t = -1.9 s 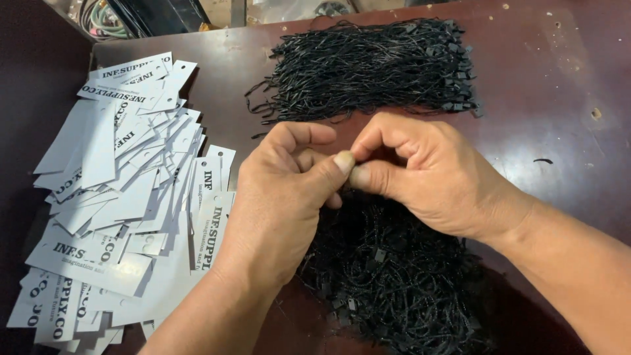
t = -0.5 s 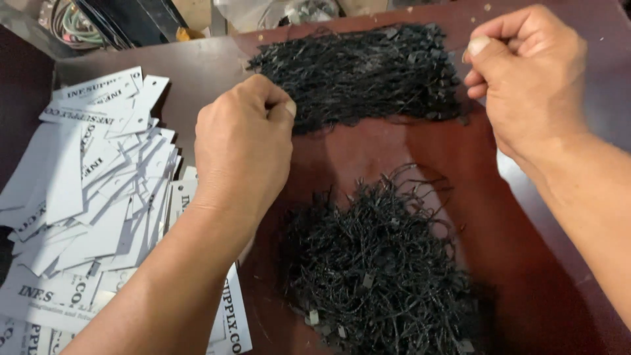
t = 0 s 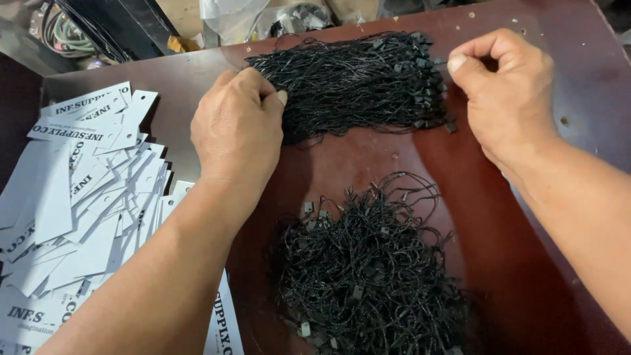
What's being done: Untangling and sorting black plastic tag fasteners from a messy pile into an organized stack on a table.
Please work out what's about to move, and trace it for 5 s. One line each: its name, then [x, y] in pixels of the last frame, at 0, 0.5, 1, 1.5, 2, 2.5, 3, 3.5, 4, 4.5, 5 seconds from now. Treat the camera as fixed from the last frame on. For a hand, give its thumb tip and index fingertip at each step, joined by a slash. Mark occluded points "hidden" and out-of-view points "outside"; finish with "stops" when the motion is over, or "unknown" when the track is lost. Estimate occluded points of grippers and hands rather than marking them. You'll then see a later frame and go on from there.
black string tag fastener: hidden hidden hidden hidden hidden hidden hidden hidden [303, 291] [338, 251] [368, 235]
left hand: [277, 95]/[269, 110] [266, 96]/[266, 106] [258, 92]/[263, 100] [259, 93]/[259, 106] [227, 174]/[230, 166] [246, 231]/[252, 210] [230, 238]/[256, 221] [305, 331]/[291, 323] [296, 296]/[294, 298] [340, 226]/[313, 221] [373, 255]/[373, 261]
right hand: [456, 59]/[455, 60] [453, 61]/[453, 64] [458, 59]/[453, 63] [445, 61]/[444, 63] [481, 85]/[473, 72] [451, 136]/[443, 132] [449, 138]/[441, 135] [450, 138]/[442, 139] [462, 129]/[455, 124] [329, 259]/[334, 238] [355, 204]/[365, 199]

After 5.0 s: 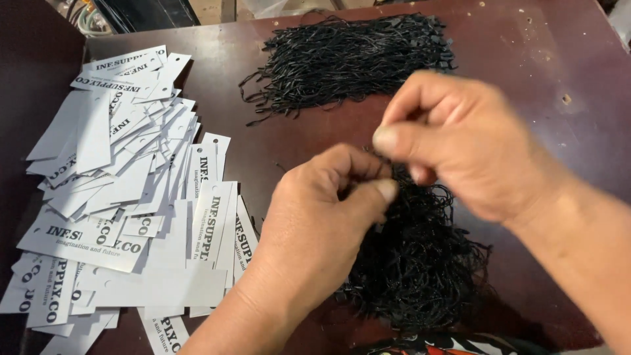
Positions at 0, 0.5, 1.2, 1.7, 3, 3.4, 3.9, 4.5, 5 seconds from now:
black string tag fastener: [386, 168] [376, 93] [382, 47] [378, 58] hidden hidden hidden hidden hidden
black string tag fastener: hidden hidden hidden hidden hidden hidden [305, 244] [335, 178] [333, 168]
left hand: [391, 185]/[391, 190] [301, 124]/[312, 142] [285, 51]/[281, 61] [287, 63]/[286, 72] [256, 210]/[270, 197] [312, 255]/[297, 266] [287, 248]/[294, 248] [326, 189]/[332, 182] [326, 160]/[311, 121]
right hand: [375, 142]/[386, 136] [447, 63]/[448, 58] [468, 43]/[479, 46] [463, 51]/[467, 45] [483, 71]/[478, 66] [484, 70]/[478, 67] [487, 66]/[481, 66] [332, 183]/[331, 165] [337, 177]/[321, 155]

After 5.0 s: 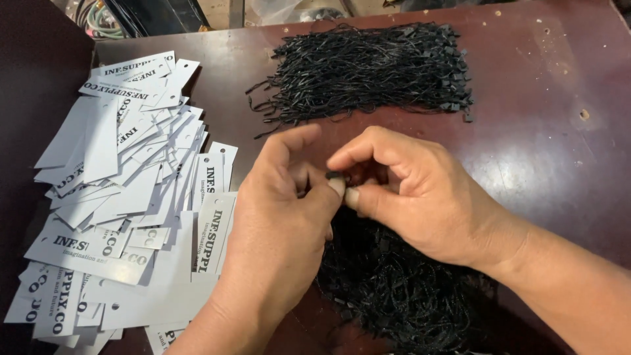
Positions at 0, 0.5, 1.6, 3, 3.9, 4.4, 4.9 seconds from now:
black string tag fastener: [342, 185] [365, 191] [396, 155] [386, 70] hidden hidden hidden
black string tag fastener: hidden hidden hidden hidden hidden [307, 248] [287, 231]
left hand: [335, 177]/[320, 135] [355, 222]/[353, 244] [378, 174]/[380, 191] [291, 70]/[297, 87] [261, 123]/[275, 113] [300, 255]/[302, 252] [275, 227]/[279, 228]
right hand: [346, 195]/[330, 173] [383, 152]/[378, 150] [399, 116]/[410, 102] [474, 67]/[475, 64] [498, 70]/[493, 54] [363, 200]/[354, 195] [371, 194]/[358, 186]

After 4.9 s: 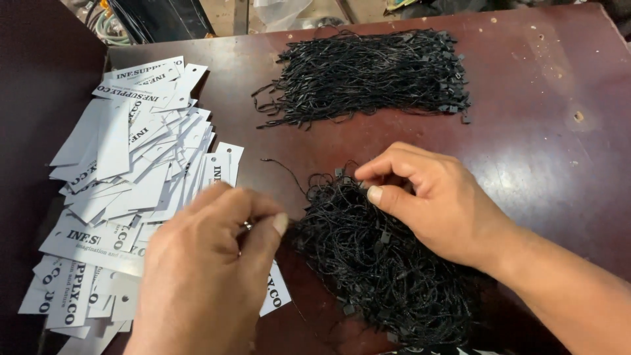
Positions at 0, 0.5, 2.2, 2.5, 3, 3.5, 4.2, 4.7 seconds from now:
black string tag fastener: [290, 225] [358, 200] [391, 34] [389, 56] [383, 79] hidden hidden hidden
black string tag fastener: hidden hidden hidden hidden hidden hidden [400, 195] [414, 157]
left hand: [279, 221]/[283, 223] [357, 180]/[338, 224] unknown
right hand: [371, 190]/[359, 183] [340, 208]/[345, 204] [452, 49]/[443, 53] [478, 55]/[473, 50] [463, 71]/[458, 66] [464, 114]/[458, 100] [410, 199]/[392, 196] [443, 124]/[439, 115]

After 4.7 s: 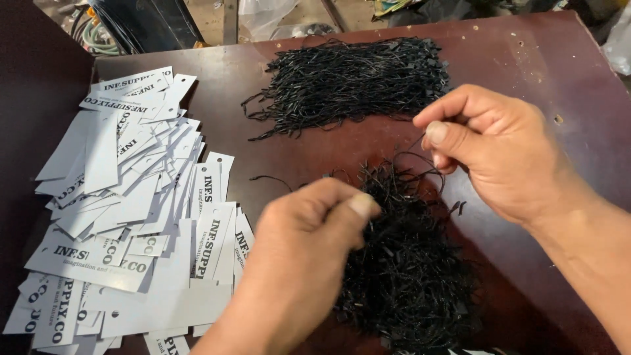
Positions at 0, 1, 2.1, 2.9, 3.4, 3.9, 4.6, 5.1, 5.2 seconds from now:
black string tag fastener: [400, 163] [371, 89] hidden hidden hidden hidden hidden hidden hidden
black string tag fastener: hidden hidden hidden hidden hidden [450, 251] [457, 208] [449, 154] [416, 152]
left hand: [367, 203]/[368, 226] [287, 101]/[291, 108] [324, 169]/[329, 158] [385, 200]/[382, 188] [385, 198]/[382, 190] [383, 200]/[380, 193] [465, 234]/[458, 170] [403, 193]/[425, 207] [356, 171]/[370, 188]
right hand: [428, 130]/[424, 122] [448, 78]/[448, 74] [449, 227]/[458, 229] [463, 257]/[475, 250] [490, 228]/[484, 221] [462, 248]/[461, 246] [467, 196]/[463, 175] [492, 131]/[494, 120] [478, 140]/[474, 128]

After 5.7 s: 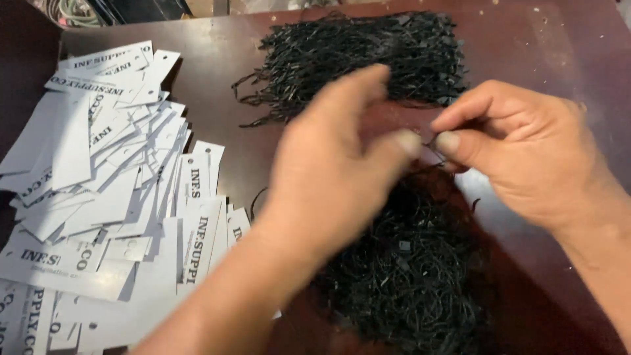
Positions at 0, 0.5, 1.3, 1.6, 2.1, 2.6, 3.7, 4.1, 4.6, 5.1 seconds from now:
black string tag fastener: [430, 147] [384, 85] [377, 70] hidden hidden hidden hidden hidden hidden hidden
black string tag fastener: hidden hidden hidden hidden hidden [480, 220] [470, 167] [488, 148] [454, 130] [377, 79]
left hand: [404, 135]/[383, 76] [294, 96]/[302, 112] [283, 81]/[284, 84] [305, 102]/[299, 81] [375, 176]/[373, 168] [392, 185]/[381, 173] [478, 211]/[475, 225] [447, 202]/[463, 221] [392, 182]/[410, 190] [277, 84]/[257, 99]
right hand: [442, 138]/[440, 126] [473, 71]/[485, 62] [468, 62]/[466, 55] [478, 197]/[467, 195] [479, 243]/[485, 236] [499, 227]/[493, 224] [487, 118]/[481, 111] [522, 96]/[530, 81] [519, 95]/[517, 87] [474, 74]/[485, 68]

